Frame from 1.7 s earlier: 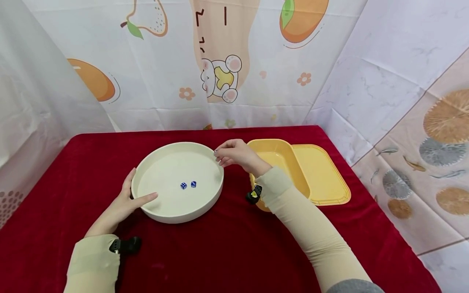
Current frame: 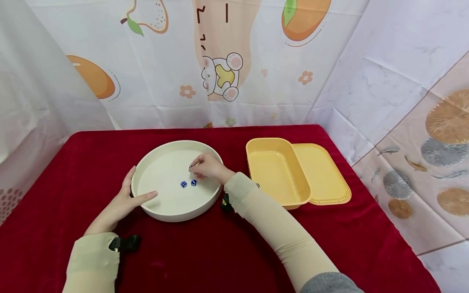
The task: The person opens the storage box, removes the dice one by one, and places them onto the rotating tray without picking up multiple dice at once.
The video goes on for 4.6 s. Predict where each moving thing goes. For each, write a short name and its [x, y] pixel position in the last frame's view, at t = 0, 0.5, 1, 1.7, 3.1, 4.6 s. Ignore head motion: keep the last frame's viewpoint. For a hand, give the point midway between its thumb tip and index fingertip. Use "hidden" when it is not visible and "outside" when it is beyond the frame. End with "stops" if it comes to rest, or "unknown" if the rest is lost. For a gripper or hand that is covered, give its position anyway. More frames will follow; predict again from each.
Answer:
right hand: [186, 170] [186, 173] [187, 171] [190, 159] [239, 165] [257, 189]

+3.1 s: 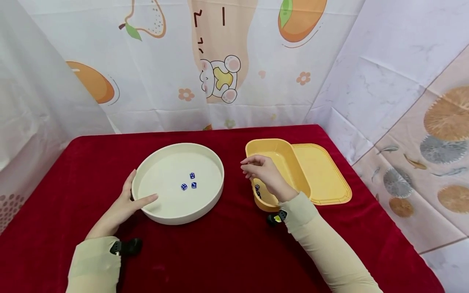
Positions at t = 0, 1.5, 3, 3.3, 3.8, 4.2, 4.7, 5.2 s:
blue die with white pips: [257, 187] [257, 187] [256, 173] [252, 171] [248, 168] [234, 172] [215, 176] [199, 180]
right hand: [239, 166] [257, 190] [253, 177] [250, 174] [245, 172] [231, 175] [211, 180] [195, 184]

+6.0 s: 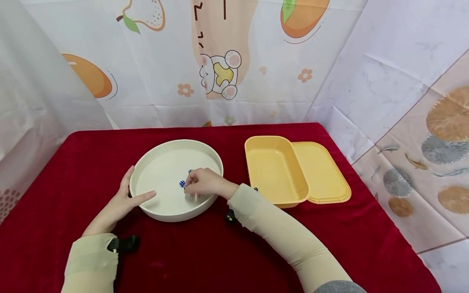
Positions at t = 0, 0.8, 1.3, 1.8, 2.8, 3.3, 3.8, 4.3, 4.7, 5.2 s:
right hand: [182, 193] [183, 192] [184, 183] [199, 175] [246, 167] [255, 172] [252, 183] [252, 187] [253, 191] [255, 193]

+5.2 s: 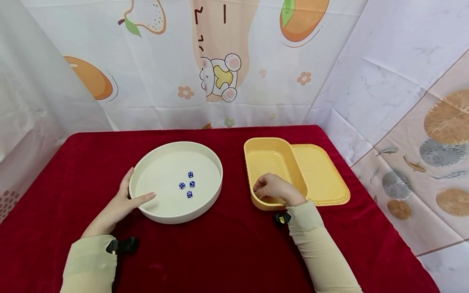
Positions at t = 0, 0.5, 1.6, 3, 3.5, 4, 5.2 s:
blue die with white pips: hidden hidden [257, 165] [216, 174] [206, 175] [205, 177] [206, 186]
right hand: [254, 195] [255, 194] [254, 165] [212, 177] [201, 179] [199, 181] [200, 176]

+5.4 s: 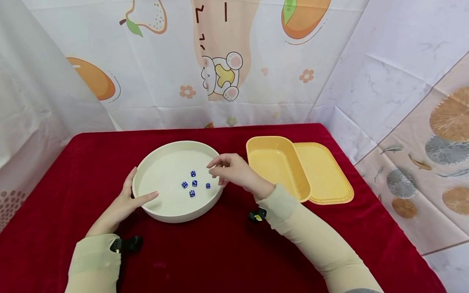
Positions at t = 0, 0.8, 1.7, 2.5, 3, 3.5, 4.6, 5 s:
blue die with white pips: [260, 195] [260, 195] [260, 195] [261, 194] [261, 194] [262, 192] [246, 167] [231, 163]
right hand: [206, 171] [252, 164] [258, 182] [260, 198] [261, 198] [261, 197] [243, 172] [227, 167]

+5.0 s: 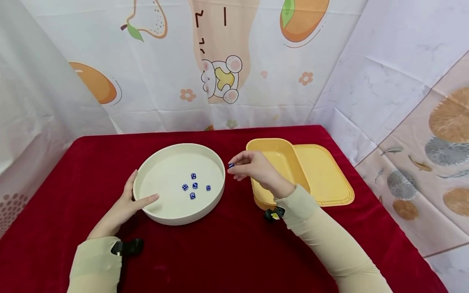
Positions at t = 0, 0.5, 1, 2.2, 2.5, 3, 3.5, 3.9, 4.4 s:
blue die with white pips: [231, 165] [212, 166] [203, 168] [204, 173] stops
right hand: [227, 169] [207, 169] [199, 171] [200, 178] [200, 178] [200, 178] [199, 177] [200, 171] [212, 169]

